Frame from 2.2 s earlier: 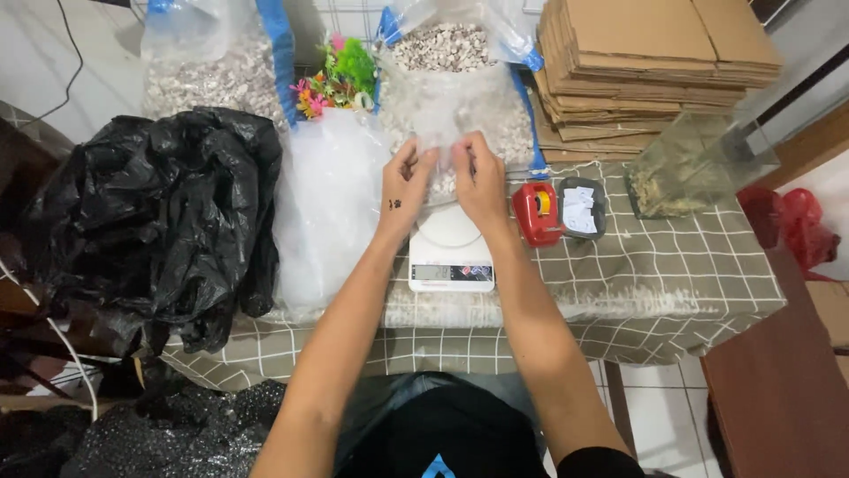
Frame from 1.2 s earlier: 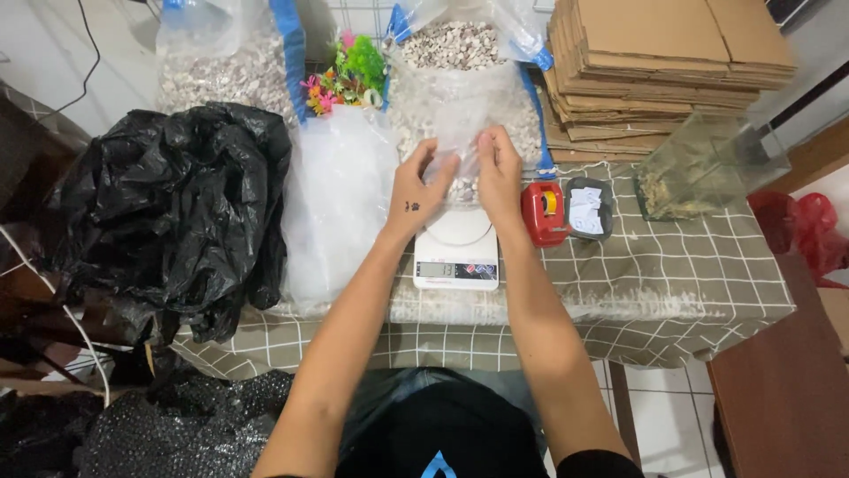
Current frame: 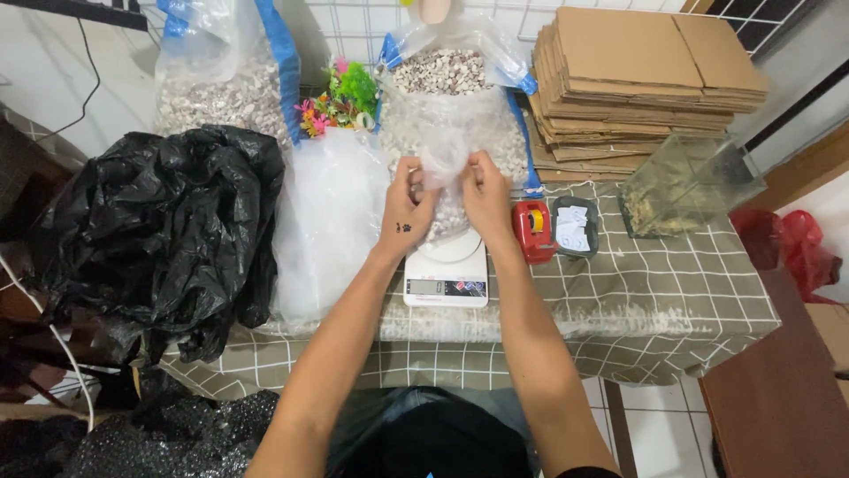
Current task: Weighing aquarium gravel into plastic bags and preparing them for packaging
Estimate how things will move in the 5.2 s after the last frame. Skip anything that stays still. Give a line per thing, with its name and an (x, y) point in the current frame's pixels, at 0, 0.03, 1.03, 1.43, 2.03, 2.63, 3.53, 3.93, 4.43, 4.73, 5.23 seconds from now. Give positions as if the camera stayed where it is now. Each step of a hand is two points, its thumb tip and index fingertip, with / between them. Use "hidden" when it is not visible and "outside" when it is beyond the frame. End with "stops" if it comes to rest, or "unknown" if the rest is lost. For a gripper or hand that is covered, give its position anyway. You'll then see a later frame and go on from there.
small clear plastic bag of gravel: (446, 193) (443, 194) (449, 204) (456, 213) (446, 200) (460, 159) (444, 177) (445, 201) (441, 199) (440, 196) (437, 191)
left hand: (436, 183)/(427, 171) (437, 183)/(424, 172) (397, 161)/(412, 143) (436, 197)/(453, 168) (414, 166)/(407, 146) (456, 180)/(441, 163) (416, 172)/(406, 151) (431, 177)/(423, 153) (420, 163)/(410, 154) (438, 174)/(415, 156) (418, 167)/(402, 155)
right hand: (462, 172)/(457, 171) (458, 173)/(453, 171) (449, 175)/(452, 181) (457, 171)/(459, 179) (460, 165)/(459, 176) (504, 142)/(489, 130) (485, 158)/(489, 136) (455, 167)/(451, 171) (477, 170)/(466, 157) (470, 164)/(463, 156) (472, 176)/(478, 155)

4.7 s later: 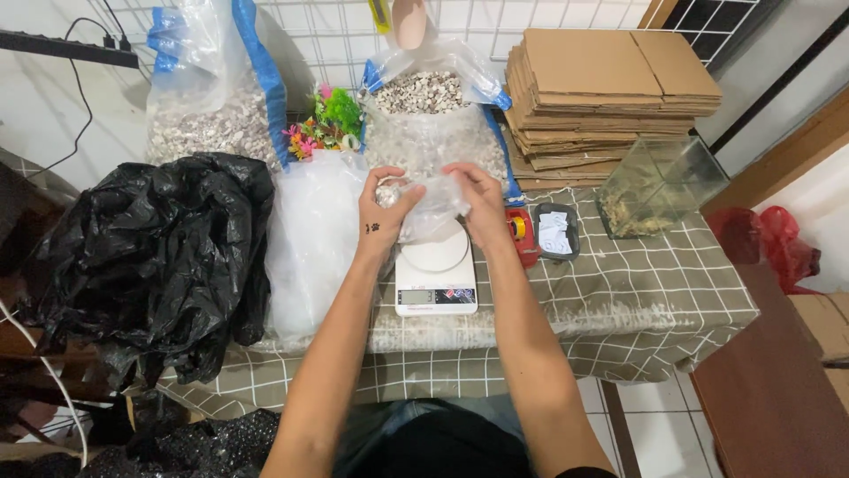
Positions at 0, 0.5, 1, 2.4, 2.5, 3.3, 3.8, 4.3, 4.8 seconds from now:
small clear plastic bag of gravel: (424, 206) (422, 201) (423, 199) (416, 187) (416, 186) (409, 180) (424, 191) (435, 204) (435, 178)
left hand: (421, 184)/(399, 169) (402, 179)/(386, 168) (405, 180)/(388, 170) (390, 174)/(375, 167) (385, 173)/(370, 169) (381, 168)/(367, 164) (407, 171)/(394, 159) (435, 196)/(436, 190) (419, 176)/(417, 180)
right hand: (451, 174)/(444, 167) (454, 185)/(458, 165) (456, 175)/(476, 178) (489, 163)/(496, 149) (477, 159)/(474, 161) (444, 172)/(454, 164) (489, 155)/(484, 151) (492, 153)/(485, 161) (498, 146)/(501, 140)

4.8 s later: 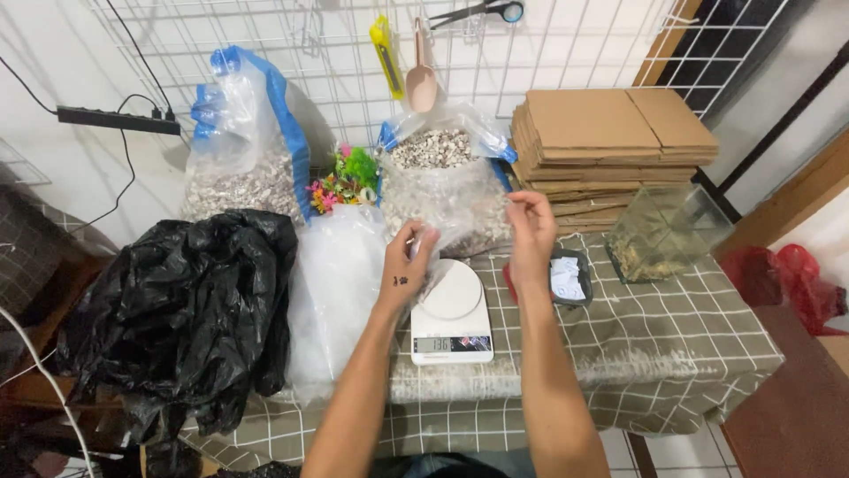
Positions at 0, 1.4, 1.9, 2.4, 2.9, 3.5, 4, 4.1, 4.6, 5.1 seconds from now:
small clear plastic bag of gravel: (448, 232) (435, 251) (443, 246) (445, 251) (437, 259) (440, 248) (431, 253) (434, 249) (463, 247) (438, 250)
left hand: (433, 230)/(431, 234) (425, 230)/(415, 218) (407, 213)/(407, 211) (399, 217)/(406, 217) (400, 215)/(393, 207) (426, 255)/(425, 268) (408, 254)/(410, 267) (416, 258)/(417, 265) (434, 307)/(450, 263) (446, 283)/(438, 273)
right hand: (507, 203)/(509, 197) (440, 248)/(441, 243) (454, 236)/(460, 222) (467, 219)/(470, 214) (491, 215)/(500, 190) (454, 255)/(455, 256) (442, 253)/(444, 269) (451, 249)/(454, 270) (480, 239)/(473, 256) (456, 252)/(455, 236)

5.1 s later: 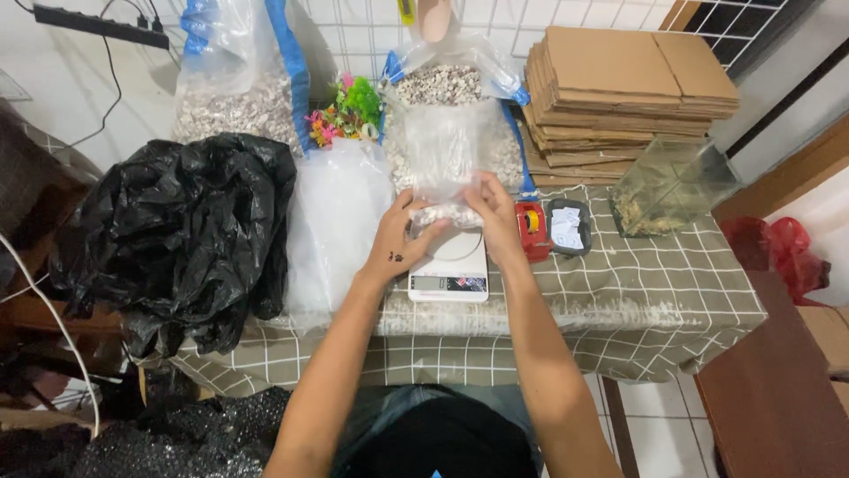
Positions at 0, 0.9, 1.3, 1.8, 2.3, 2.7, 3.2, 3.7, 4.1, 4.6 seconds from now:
small clear plastic bag of gravel: (443, 189) (442, 199) (435, 199) (435, 202) (445, 210) (443, 210) (442, 211) (430, 214) (448, 215) (446, 215)
left hand: (449, 222)/(441, 212) (429, 219)/(434, 195) (435, 209)/(422, 198) (432, 208)/(429, 196) (436, 209)/(431, 203) (436, 212)/(428, 208) (421, 205)/(411, 181) (393, 205)/(410, 207) (448, 219)/(445, 199) (435, 208)/(434, 194)
right hand: (461, 192)/(461, 175) (471, 185)/(465, 187) (455, 209)/(449, 181) (452, 201)/(455, 194) (459, 199)/(474, 161) (457, 202)/(457, 168) (458, 200)/(470, 180) (427, 231)/(433, 191) (476, 185)/(477, 193) (470, 186)/(472, 188)

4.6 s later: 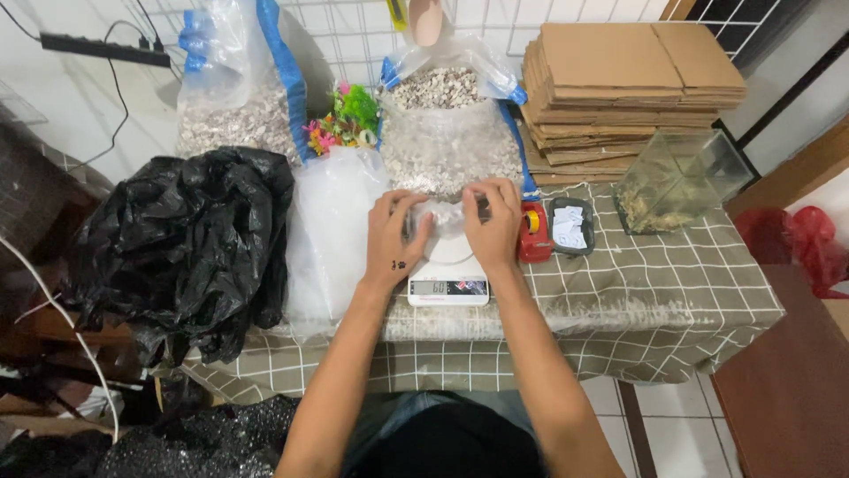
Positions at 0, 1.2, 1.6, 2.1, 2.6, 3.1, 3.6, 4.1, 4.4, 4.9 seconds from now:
small black plastic bag: hidden (248, 216) (238, 221) (232, 223) (259, 166) (445, 166) (441, 171) (428, 167) (431, 164) (433, 153)
left hand: (430, 213)/(428, 200) (197, 255)/(157, 229) (196, 251)/(166, 236) (173, 262)/(145, 240) (184, 259)/(167, 244) (194, 219)/(188, 198) (443, 175)/(429, 135) (392, 181)/(400, 172) (407, 185)/(422, 186) (406, 185)/(413, 155)
right hand: (465, 190)/(468, 191) (226, 263)/(232, 237) (232, 252)/(227, 212) (249, 229)/(235, 188) (301, 184)/(273, 170) (473, 169)/(459, 156) (456, 168)/(450, 159) (444, 167)/(458, 130) (457, 171)/(464, 145) (489, 161)/(498, 133)

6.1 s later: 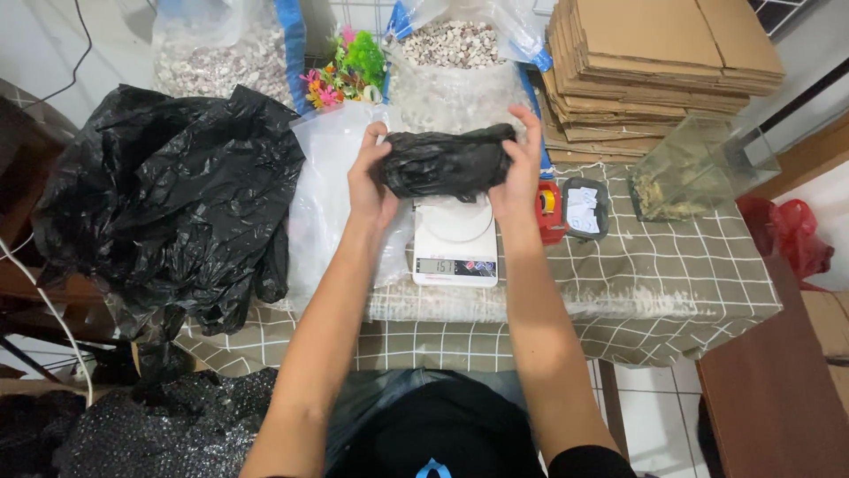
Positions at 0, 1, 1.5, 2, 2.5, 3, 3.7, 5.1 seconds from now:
small clear plastic bag of gravel: (451, 200) (451, 200) (451, 200) (451, 200) hidden hidden hidden (443, 183)
small black plastic bag: (446, 162) (453, 151) (444, 155) (424, 161) (454, 162) (435, 156) (438, 156) (397, 125)
left hand: (390, 146)/(386, 130) (398, 151)/(413, 155) (442, 164)/(436, 117) (388, 133)/(403, 126) (442, 171)/(451, 158) (396, 146)/(413, 138) (411, 148)/(404, 132) (366, 130)/(328, 108)
right hand: (503, 143)/(516, 107) (501, 147)/(515, 110) (469, 149)/(468, 136) (425, 171)/(444, 144) (486, 130)/(486, 129) (433, 164)/(460, 137) (470, 150)/(482, 126) (435, 204)/(458, 177)

